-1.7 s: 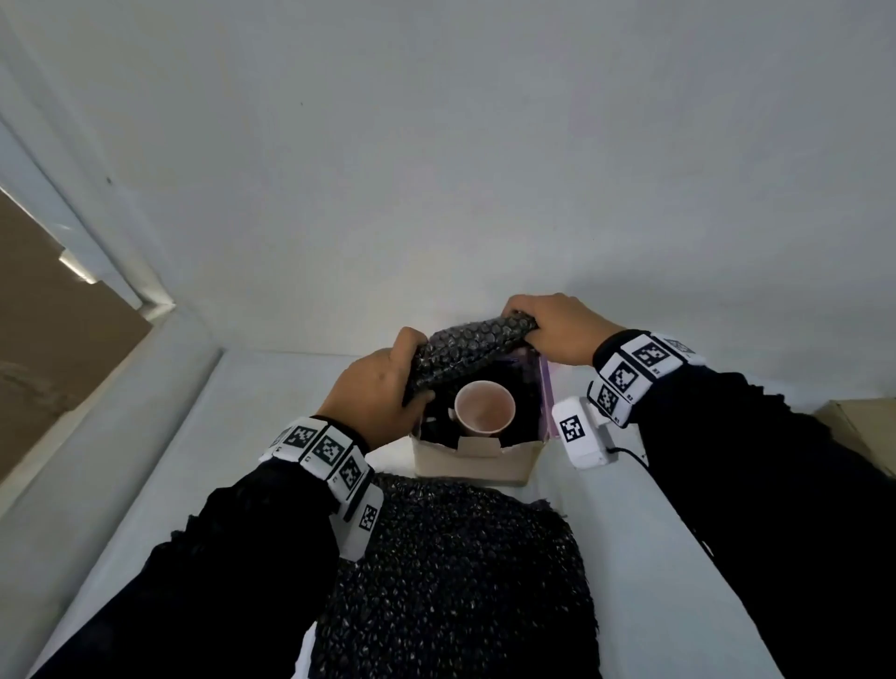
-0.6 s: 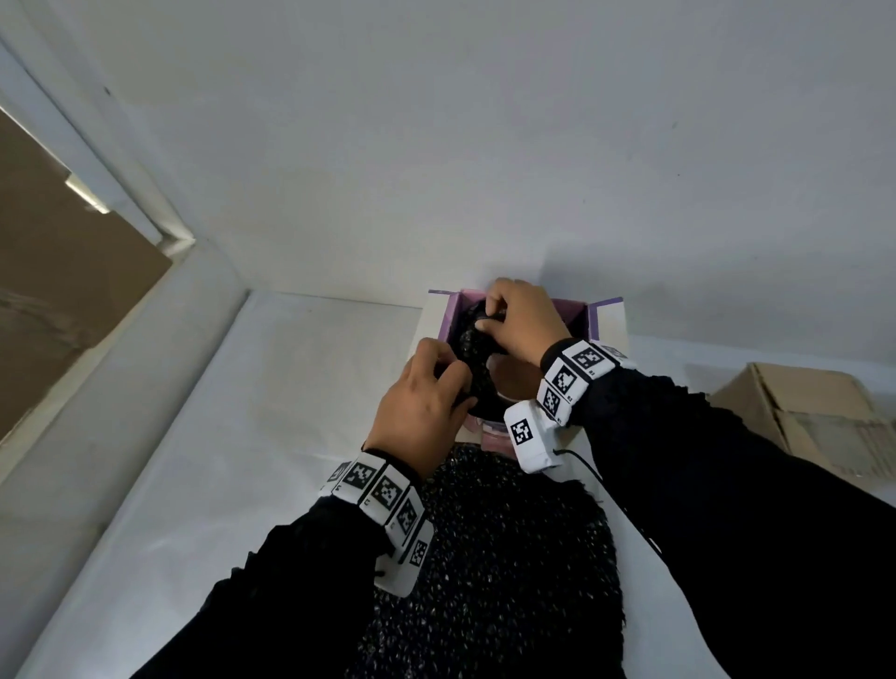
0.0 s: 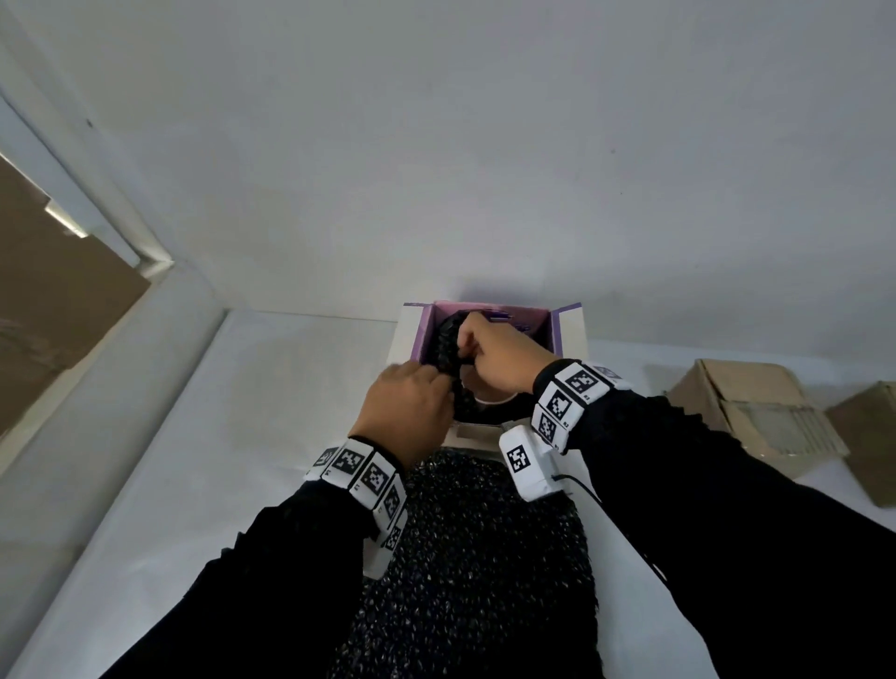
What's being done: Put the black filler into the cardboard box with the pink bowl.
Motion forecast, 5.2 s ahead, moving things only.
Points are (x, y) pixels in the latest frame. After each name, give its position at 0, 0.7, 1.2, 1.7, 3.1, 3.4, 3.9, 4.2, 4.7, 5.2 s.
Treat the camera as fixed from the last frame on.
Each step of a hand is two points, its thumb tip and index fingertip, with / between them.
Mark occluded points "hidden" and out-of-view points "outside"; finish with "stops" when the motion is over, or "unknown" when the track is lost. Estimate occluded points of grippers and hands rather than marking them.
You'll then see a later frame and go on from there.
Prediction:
small black bubble wrap piece: (447, 353) (440, 354) (437, 364) (440, 365) (440, 371) (440, 371) (440, 371) (440, 371) (440, 371) hidden
large black bubble wrap sheet: (472, 577) (472, 577) (472, 577) (472, 577) (466, 640) (451, 671) (466, 599) (450, 423) (513, 290) (450, 351)
left hand: (446, 399)/(434, 410) (449, 425)/(426, 432) (450, 426)/(441, 414) (436, 456)/(448, 415) (447, 600)/(447, 546) (424, 540)/(413, 464) (363, 413)/(345, 405) (325, 277)/(354, 257) (416, 318)/(424, 292) (457, 400)/(462, 377)
right hand: (474, 362)/(461, 348) (473, 346)/(456, 319) (466, 358)/(442, 343) (471, 366)/(444, 345) (537, 517)/(557, 469) (512, 516)/(509, 515) (512, 404)/(509, 373) (586, 243)/(586, 226) (570, 321)/(585, 301) (519, 412)/(524, 402)

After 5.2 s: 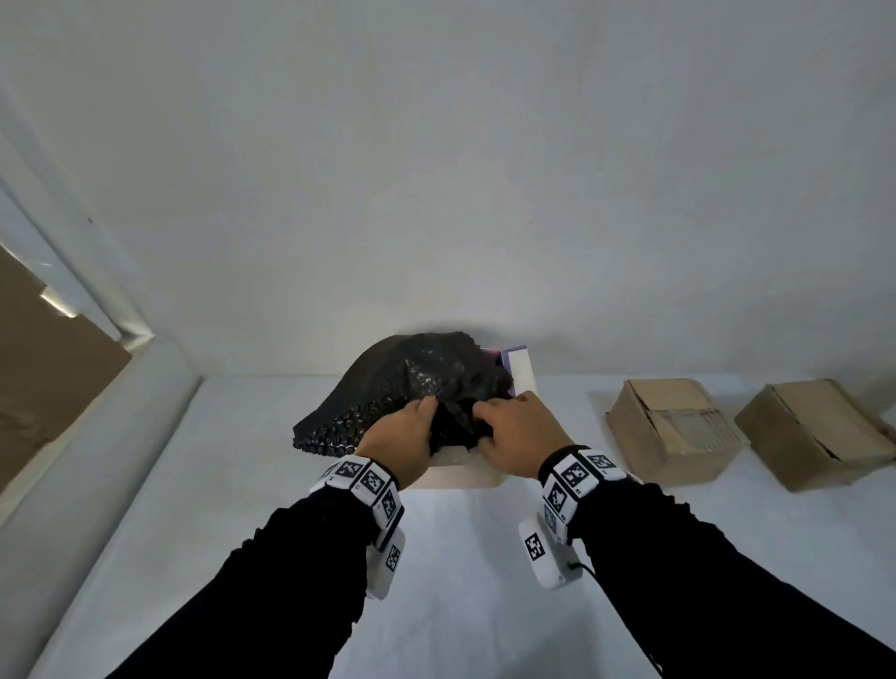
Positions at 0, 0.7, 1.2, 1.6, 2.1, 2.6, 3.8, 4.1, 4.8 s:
large black bubble wrap sheet: (417, 385) (424, 414) (432, 421) (423, 418) (454, 427) (455, 430) (445, 434) (454, 432) (453, 440)
left hand: (427, 432)/(430, 413) (427, 480)/(430, 479) (401, 414)/(385, 410) (383, 412)/(356, 397) (428, 400)/(446, 383) (419, 407)/(425, 382) (419, 427)/(430, 414) (424, 430)/(427, 430) (425, 454)/(423, 428)
right hand: (481, 436)/(485, 427) (480, 486)/(478, 476) (472, 402)/(474, 394) (485, 390)/(462, 375) (501, 417)/(494, 401) (485, 427)/(481, 410) (474, 436)/(469, 414) (481, 447)/(471, 406) (483, 452)/(474, 417)

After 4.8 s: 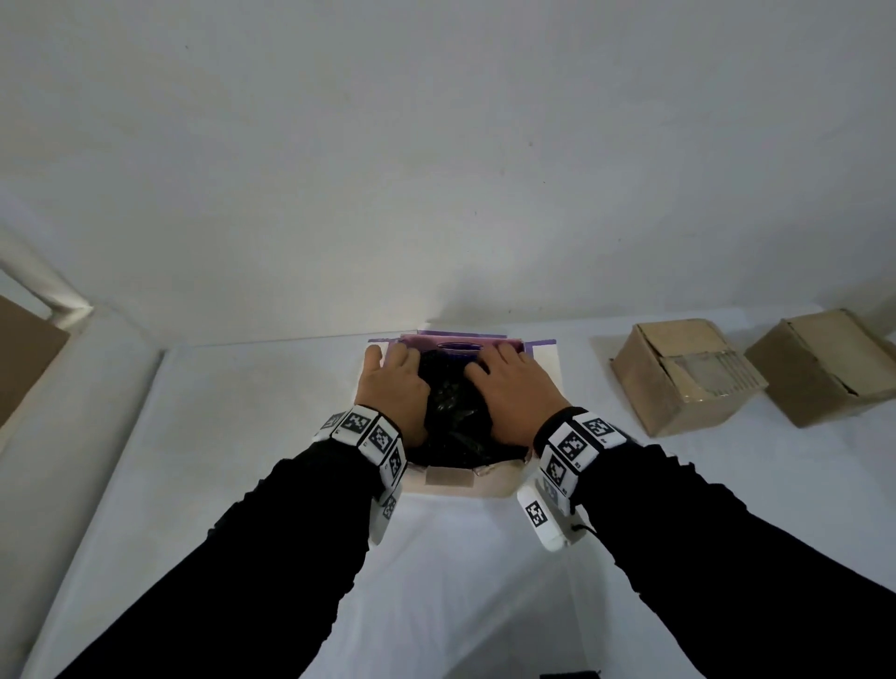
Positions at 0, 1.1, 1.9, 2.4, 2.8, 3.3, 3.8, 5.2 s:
large black bubble wrap sheet: (454, 406) (452, 406) (423, 413) (415, 422) (422, 415) (458, 409) (462, 405) (455, 412)
left hand: (422, 422)/(418, 393) (415, 489)/(404, 484) (411, 497)/(397, 461) (401, 508)/(391, 466) (411, 499)/(406, 445) (434, 437)/(424, 401) (422, 451)/(419, 410) (418, 497)/(407, 465)
right hand: (486, 415)/(474, 377) (484, 479)/(493, 473) (432, 434)/(406, 427) (428, 411)/(408, 397) (435, 406)/(414, 389) (479, 440)/(490, 388) (485, 438)/(509, 405) (504, 468)/(490, 448)

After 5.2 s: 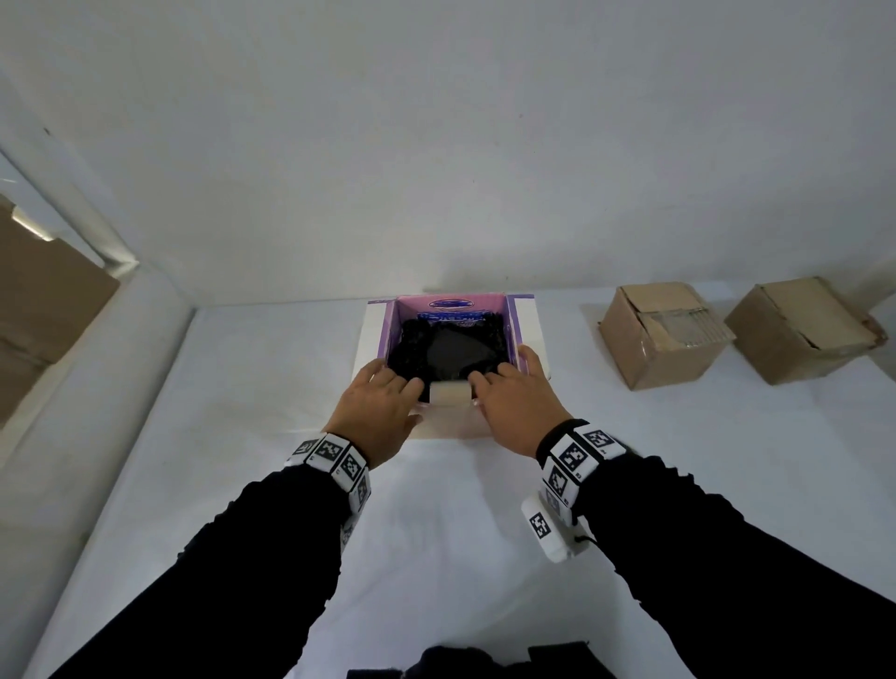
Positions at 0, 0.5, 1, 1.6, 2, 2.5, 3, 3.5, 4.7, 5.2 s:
left hand: (417, 425)/(408, 397) (417, 415)/(418, 388) (410, 420)/(395, 404) (406, 404)/(405, 417) (408, 417)/(407, 413) (395, 358)/(351, 336) (398, 346)/(401, 318) (393, 347)/(408, 318) (399, 398)/(398, 382) (394, 413)/(394, 392)
right hand: (492, 400)/(480, 384) (484, 410)/(444, 397) (474, 405)/(435, 392) (484, 403)/(455, 401) (478, 402)/(474, 397) (509, 353)/(536, 317) (499, 324)/(507, 300) (493, 307)/(483, 296) (518, 393)/(514, 381) (516, 398)/(512, 394)

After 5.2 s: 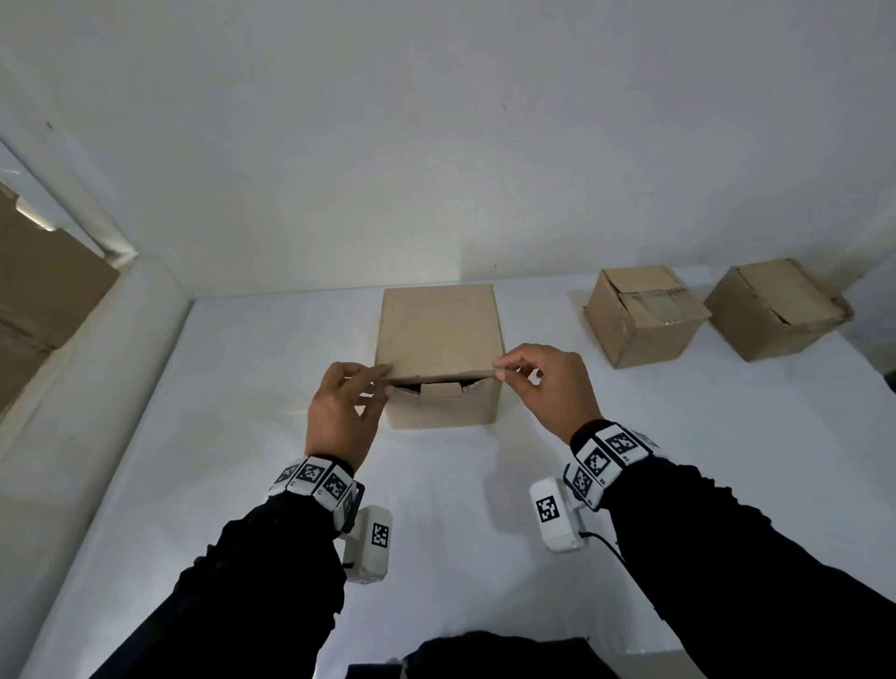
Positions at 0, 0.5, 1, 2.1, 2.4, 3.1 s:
cardboard box with pink and purple lining: (440, 354) (444, 352) (446, 351) (442, 337) (442, 332) (437, 326)
left hand: (387, 387)/(387, 367) (404, 395)/(406, 387) (405, 396)/(423, 375) (444, 383)/(428, 357) (436, 372)/(425, 360) (430, 362)/(421, 346)
right hand: (502, 371)/(498, 366) (470, 393)/(474, 391) (469, 385)/(470, 393) (476, 369)/(477, 364) (469, 357)/(491, 348) (462, 354)/(479, 341)

